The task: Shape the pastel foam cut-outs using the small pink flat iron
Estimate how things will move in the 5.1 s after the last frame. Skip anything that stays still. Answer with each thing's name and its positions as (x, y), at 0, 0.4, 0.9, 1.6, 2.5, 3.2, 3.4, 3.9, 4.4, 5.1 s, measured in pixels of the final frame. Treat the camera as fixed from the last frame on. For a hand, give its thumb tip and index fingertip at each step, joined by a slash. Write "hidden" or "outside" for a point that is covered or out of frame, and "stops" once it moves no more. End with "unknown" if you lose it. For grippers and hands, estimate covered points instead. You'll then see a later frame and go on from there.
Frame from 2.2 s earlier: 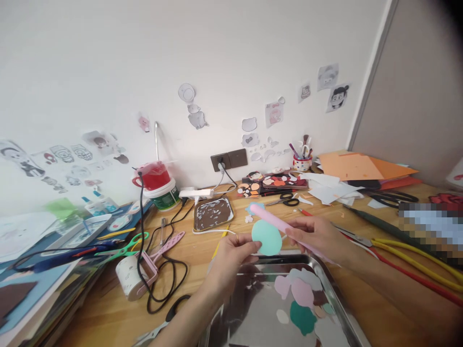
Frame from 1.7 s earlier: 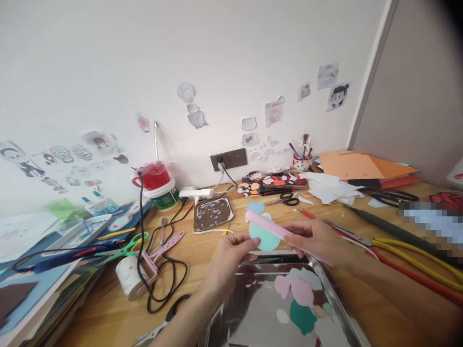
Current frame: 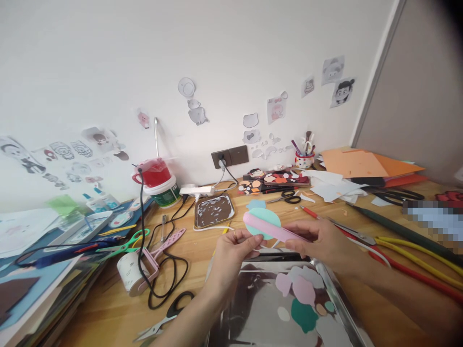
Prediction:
mint green foam cut-out: (263, 224) (260, 223) (253, 220) (251, 217) (246, 215) (266, 225) (265, 227) (262, 225) (260, 223) (269, 230)
small pink flat iron: (286, 237) (288, 231) (302, 217) (308, 221) (290, 231) (286, 235) (286, 236) (288, 231) (294, 221) (284, 240)
left hand: (262, 237)/(263, 243) (260, 234)/(262, 243) (254, 230)/(254, 238) (251, 230)/(252, 237) (248, 231)/(252, 235) (267, 240)/(269, 250) (267, 239)/(266, 242) (262, 237)/(261, 244) (259, 234)/(260, 241) (269, 241)/(267, 251)
right hand: (287, 240)/(277, 233) (288, 233)/(279, 230) (302, 208)/(293, 223) (304, 205)/(293, 232) (291, 230)/(282, 228) (289, 237)/(279, 237) (288, 238)/(279, 237) (289, 231)/(283, 232) (294, 221)/(289, 222) (285, 244)/(275, 240)

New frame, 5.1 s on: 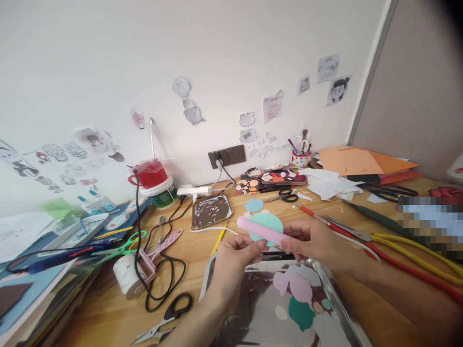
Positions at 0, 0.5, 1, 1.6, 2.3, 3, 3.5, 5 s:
mint green foam cut-out: (265, 229) (261, 227) (254, 221) (256, 223) (260, 227) (262, 230) (258, 228) (259, 226)
small pink flat iron: (280, 239) (287, 226) (286, 226) (287, 226) (285, 229) (284, 231) (286, 226) (282, 234)
left hand: (265, 240)/(264, 250) (261, 238)/(261, 248) (255, 235)/(256, 240) (257, 236)/(258, 242) (254, 235)/(253, 234) (264, 239)/(260, 243) (253, 234)/(255, 236) (266, 241)/(265, 242)
right hand: (281, 243)/(272, 239) (288, 227)/(280, 226) (287, 225)/(279, 227) (287, 227)/(280, 226) (286, 229)/(277, 230) (284, 230)/(276, 232) (287, 226)/(278, 226) (283, 236)/(274, 234)

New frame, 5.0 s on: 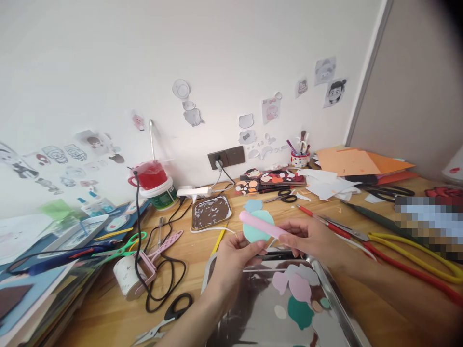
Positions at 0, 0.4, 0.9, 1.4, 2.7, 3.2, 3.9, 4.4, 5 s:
mint green foam cut-out: (258, 227) (256, 224) (260, 225) (256, 226) (256, 225) (253, 223) (251, 220) (248, 219) (243, 220)
small pink flat iron: (281, 234) (287, 224) (282, 233) (284, 229) (281, 234) (285, 227) (294, 218) (286, 226) (281, 231)
left hand: (265, 240)/(264, 242) (260, 238)/(258, 243) (256, 236)/(256, 240) (258, 239)/(258, 244) (260, 240)/(259, 239) (256, 235)/(256, 238) (247, 231)/(246, 229) (244, 231)/(246, 229) (242, 230)/(244, 233)
right hand: (282, 235)/(273, 234) (285, 224)/(280, 223) (282, 232)/(272, 230) (282, 228)/(275, 229) (280, 235)/(272, 234) (283, 227)/(277, 225) (296, 210)/(288, 227) (289, 219)/(281, 227) (281, 224)/(284, 244)

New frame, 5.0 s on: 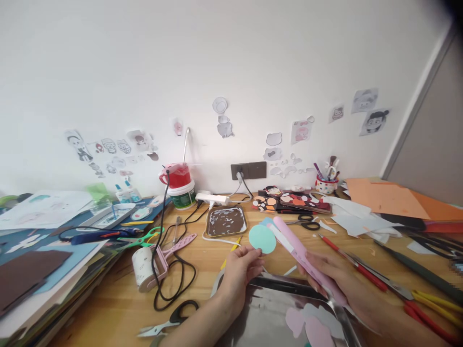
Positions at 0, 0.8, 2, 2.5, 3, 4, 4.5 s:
mint green foam cut-out: (263, 239) (272, 244) (280, 254) stops
left hand: (261, 249)/(261, 252) (270, 253)/(271, 260) (274, 260)/(272, 265) stops
right hand: (306, 253)/(307, 276) (296, 262)/(290, 265) (301, 266)/(294, 271) (302, 264)/(295, 269) (307, 262)/(302, 271) (304, 265)/(298, 271) (301, 268)/(294, 272)

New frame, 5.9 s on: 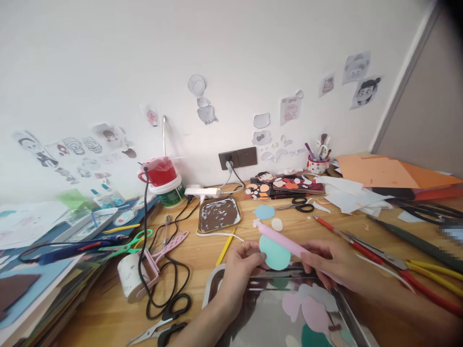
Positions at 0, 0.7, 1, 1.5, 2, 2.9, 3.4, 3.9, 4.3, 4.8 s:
mint green foam cut-out: (276, 251) (274, 246) (270, 243) (281, 251) (279, 250) (285, 254) (283, 253) (265, 243) (268, 245) (265, 242)
small pink flat iron: (300, 253) (305, 247) (307, 245) (299, 260) (303, 253) (300, 264) (298, 256) (300, 255) (301, 256) (303, 247)
left hand: (267, 253)/(266, 254) (273, 258)/(272, 260) (266, 253)/(266, 255) (284, 268)/(282, 265) (279, 264)/(275, 266) (283, 268)/(283, 269) (284, 268)/(283, 269) (272, 257)/(270, 253) (267, 250)/(263, 254) (265, 249)/(260, 252)
right hand: (300, 251)/(294, 257) (303, 246)/(304, 260) (304, 241)/(306, 258) (299, 262)/(300, 270) (301, 253)/(296, 259) (300, 269)/(300, 276) (296, 255)/(296, 264) (299, 257)/(292, 254) (304, 256)/(297, 262) (304, 247)/(309, 266)

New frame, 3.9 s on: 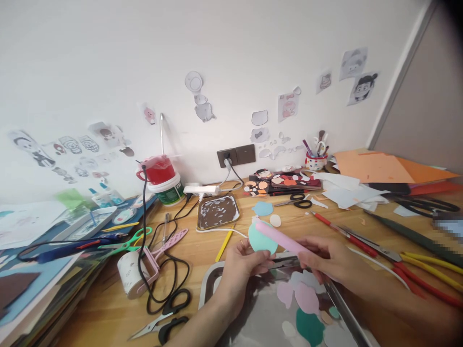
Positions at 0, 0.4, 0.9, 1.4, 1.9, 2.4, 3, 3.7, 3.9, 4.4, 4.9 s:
mint green foam cut-out: (263, 238) (267, 240) (264, 237) (271, 241) (265, 240) (264, 234) (272, 239) (276, 241) (274, 240) (269, 234) (281, 246)
small pink flat iron: (298, 250) (299, 250) (301, 242) (299, 250) (309, 235) (298, 249) (304, 240) (297, 255) (298, 250) (310, 234) (316, 234)
left hand: (270, 251)/(268, 248) (266, 245)/(261, 249) (263, 244)/(259, 247) (266, 246)/(260, 248) (260, 244)/(255, 242) (263, 247)/(260, 252) (265, 250)/(258, 246) (276, 256)/(273, 262) (273, 255)/(270, 260) (264, 246)/(261, 249) (265, 247)/(264, 242)
right hand: (297, 251)/(290, 249) (301, 250)/(295, 256) (302, 241)/(307, 260) (300, 251)/(295, 258) (303, 232)/(310, 250) (299, 251)/(296, 259) (303, 238)/(308, 253) (296, 259)/(289, 253) (299, 253)/(291, 251) (309, 225)/(314, 251) (301, 236)/(298, 241)

